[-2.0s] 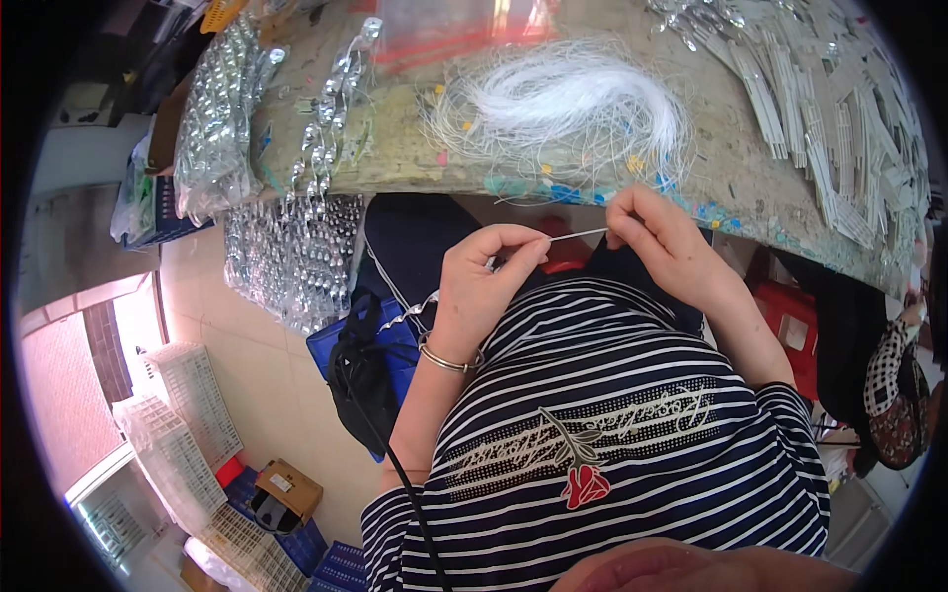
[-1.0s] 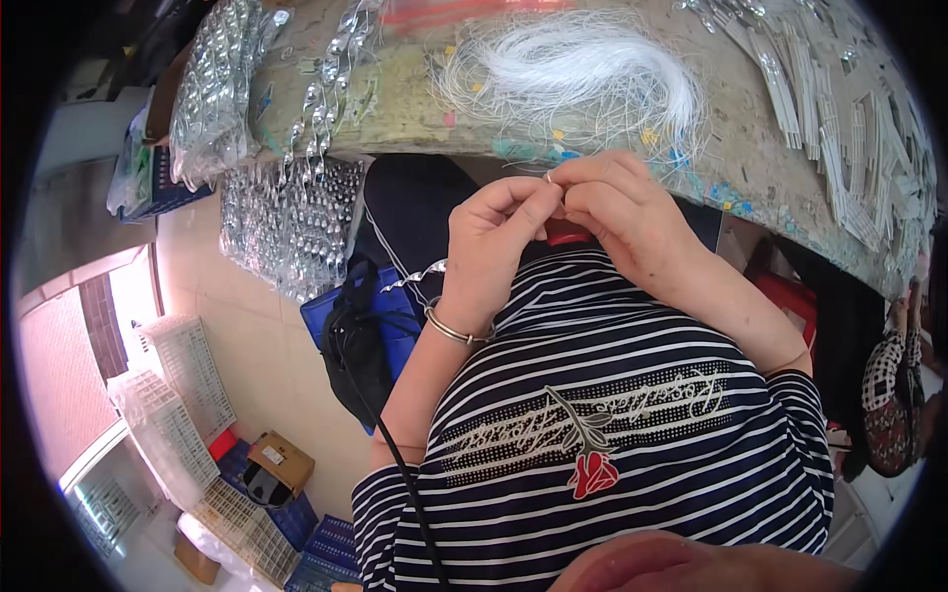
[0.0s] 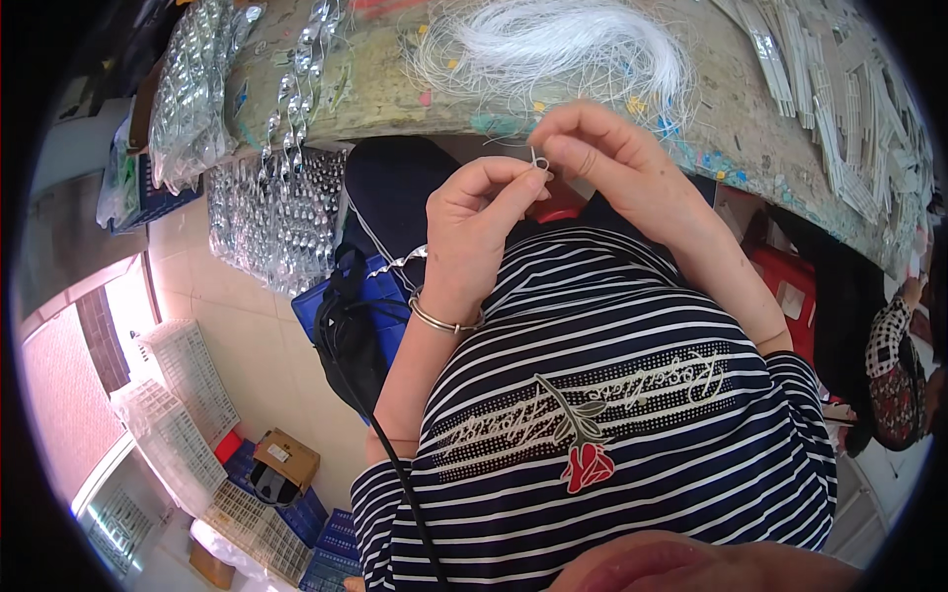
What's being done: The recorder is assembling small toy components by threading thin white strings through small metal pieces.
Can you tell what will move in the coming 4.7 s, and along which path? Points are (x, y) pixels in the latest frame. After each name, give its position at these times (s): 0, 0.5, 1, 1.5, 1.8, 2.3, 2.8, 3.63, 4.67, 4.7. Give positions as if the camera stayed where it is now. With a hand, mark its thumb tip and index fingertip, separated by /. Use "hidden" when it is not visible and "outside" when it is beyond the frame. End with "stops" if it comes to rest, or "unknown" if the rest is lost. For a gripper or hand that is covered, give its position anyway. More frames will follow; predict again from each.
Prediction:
twisted silver metal strip: (400, 262) (403, 259) (403, 259) (401, 263) (401, 263) (399, 263) (397, 262) (384, 264) (260, 68) (257, 63)
thin white string: (539, 161) (540, 167) (539, 168) (537, 162) (537, 164) (534, 163) (536, 169) (585, 166) hidden hidden
left hand: (536, 180)/(541, 175) (539, 186)/(539, 179) (535, 181)/(537, 178) (532, 177)/(537, 171) (533, 181)/(534, 174) (527, 180)/(532, 173) (535, 186)/(536, 173) (535, 211)/(541, 205) (276, 133)/(268, 120) (272, 127)/(263, 112)
right hand: (556, 150)/(540, 152) (565, 173)/(562, 162) (563, 172)/(563, 165) (555, 172)/(551, 168) (555, 171)/(549, 170) (565, 168)/(545, 144) (553, 162)/(543, 167) (659, 79)/(655, 94) (659, 74)/(639, 69) (658, 75)/(639, 71)

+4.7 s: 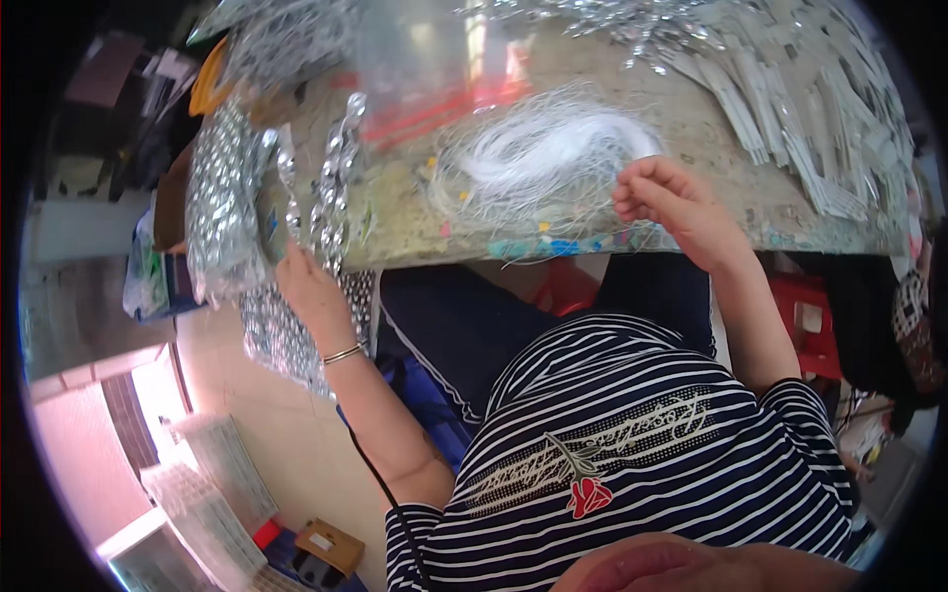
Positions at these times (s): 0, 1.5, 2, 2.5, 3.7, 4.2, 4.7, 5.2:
twisted silver metal strip: hidden (502, 253) (427, 266) (472, 296) (545, 286) (499, 291) (534, 292) (536, 280)
thin white string: hidden hidden hidden hidden (584, 286) (574, 273) (559, 303) (564, 260)
left hand: (311, 252)/(300, 237) (474, 198)/(447, 159) (437, 262)/(429, 227) (478, 308)/(481, 295) (565, 310)/(570, 293) (523, 304)/(526, 297) (549, 310)/(551, 306) (538, 302)/(540, 273)
right hand: (643, 181)/(626, 178) (564, 323)/(558, 322) (588, 257)/(581, 243) (568, 251)/(565, 246) (610, 276)/(601, 275) (642, 246)/(632, 235) (573, 305)/(569, 303) (595, 267)/(588, 272)

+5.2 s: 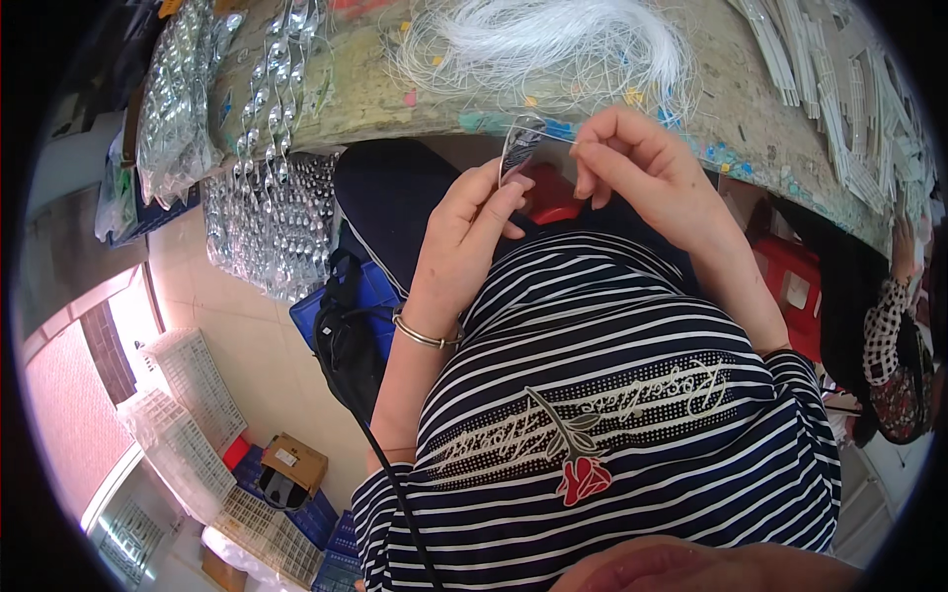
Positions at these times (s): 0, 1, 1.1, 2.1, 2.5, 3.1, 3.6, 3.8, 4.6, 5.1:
twisted silver metal strip: (511, 163) (506, 166) (506, 167) (528, 188) (530, 198) (540, 203) (498, 219) (455, 234) (396, 315) (398, 311)
thin white string: (548, 136) (558, 130) (559, 131) (538, 143) (533, 159) (526, 183) (521, 203) (533, 196) (555, 154) (571, 157)
left hand: (510, 188)/(517, 156) (514, 202)/(506, 151) (514, 202)/(506, 151) (534, 230)/(530, 159) (529, 237)/(535, 170) (529, 197)/(539, 166) (497, 201)/(505, 194) (455, 214)/(463, 209) (525, 179)/(536, 172) (542, 192)/(551, 185)
right hand: (587, 149)/(578, 156) (592, 143)/(584, 150) (593, 142)/(585, 149) (562, 168)/(561, 170) (561, 165)/(555, 161) (542, 165)/(533, 172) (554, 193)/(547, 188) (624, 173)/(620, 172) (594, 134)/(590, 131) (612, 105)/(592, 110)

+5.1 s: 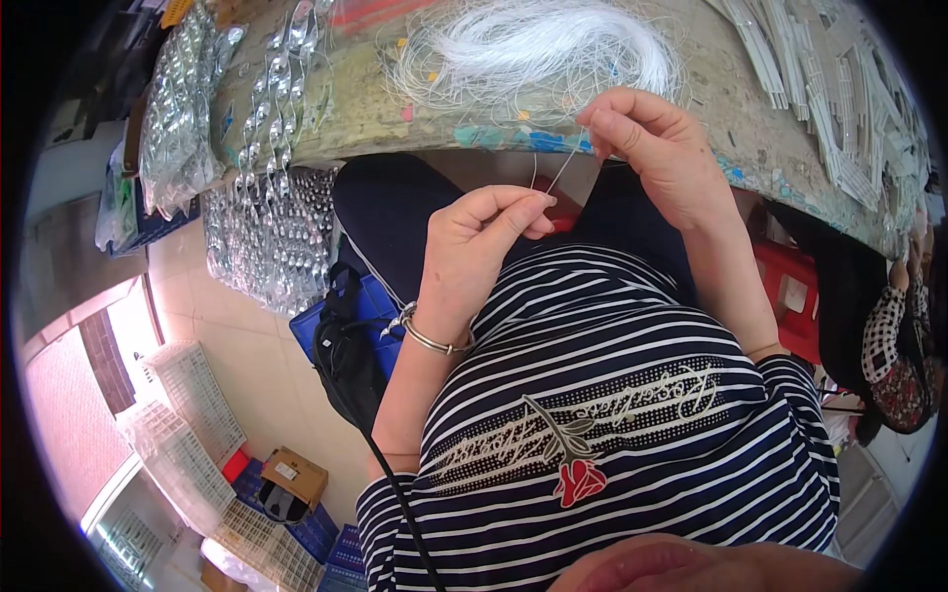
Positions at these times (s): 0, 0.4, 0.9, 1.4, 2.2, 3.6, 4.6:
thin white string: (561, 169) (561, 177) (547, 190) (550, 177) (544, 174) (518, 168) (525, 177)
left hand: (534, 204)/(543, 197) (537, 206)/(546, 199) (538, 208)/(546, 198) (545, 214)/(554, 192) (529, 191)/(536, 185) (518, 186)/(528, 180) (526, 194)/(530, 187)
right hand: (599, 116)/(581, 122) (592, 111)/(565, 125) (556, 174)/(545, 167) (560, 163)/(550, 165) (576, 156)/(549, 161) (543, 212)/(541, 200) (550, 160)/(541, 157)

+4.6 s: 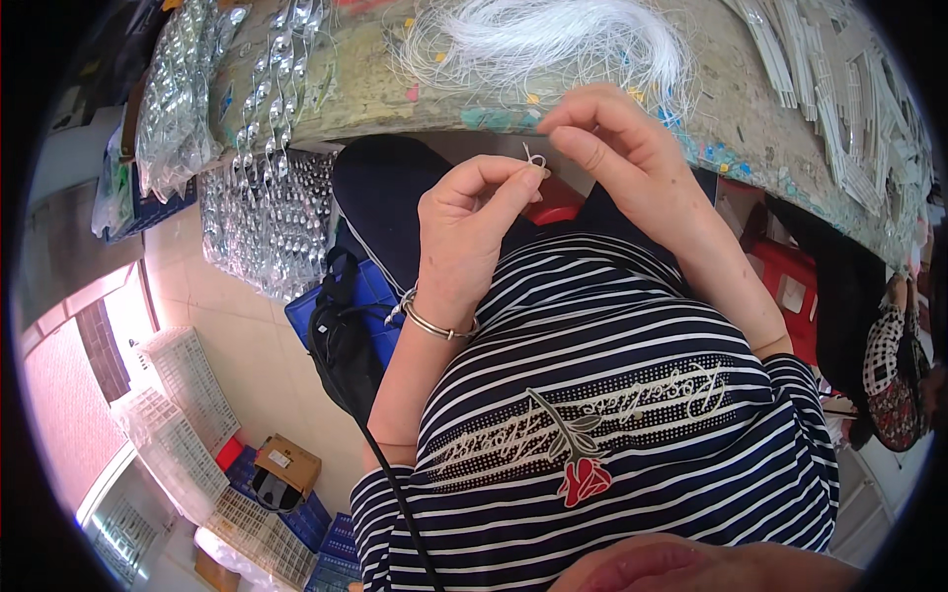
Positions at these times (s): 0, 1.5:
right hand: (562, 143)/(553, 140) (559, 172)/(551, 169)

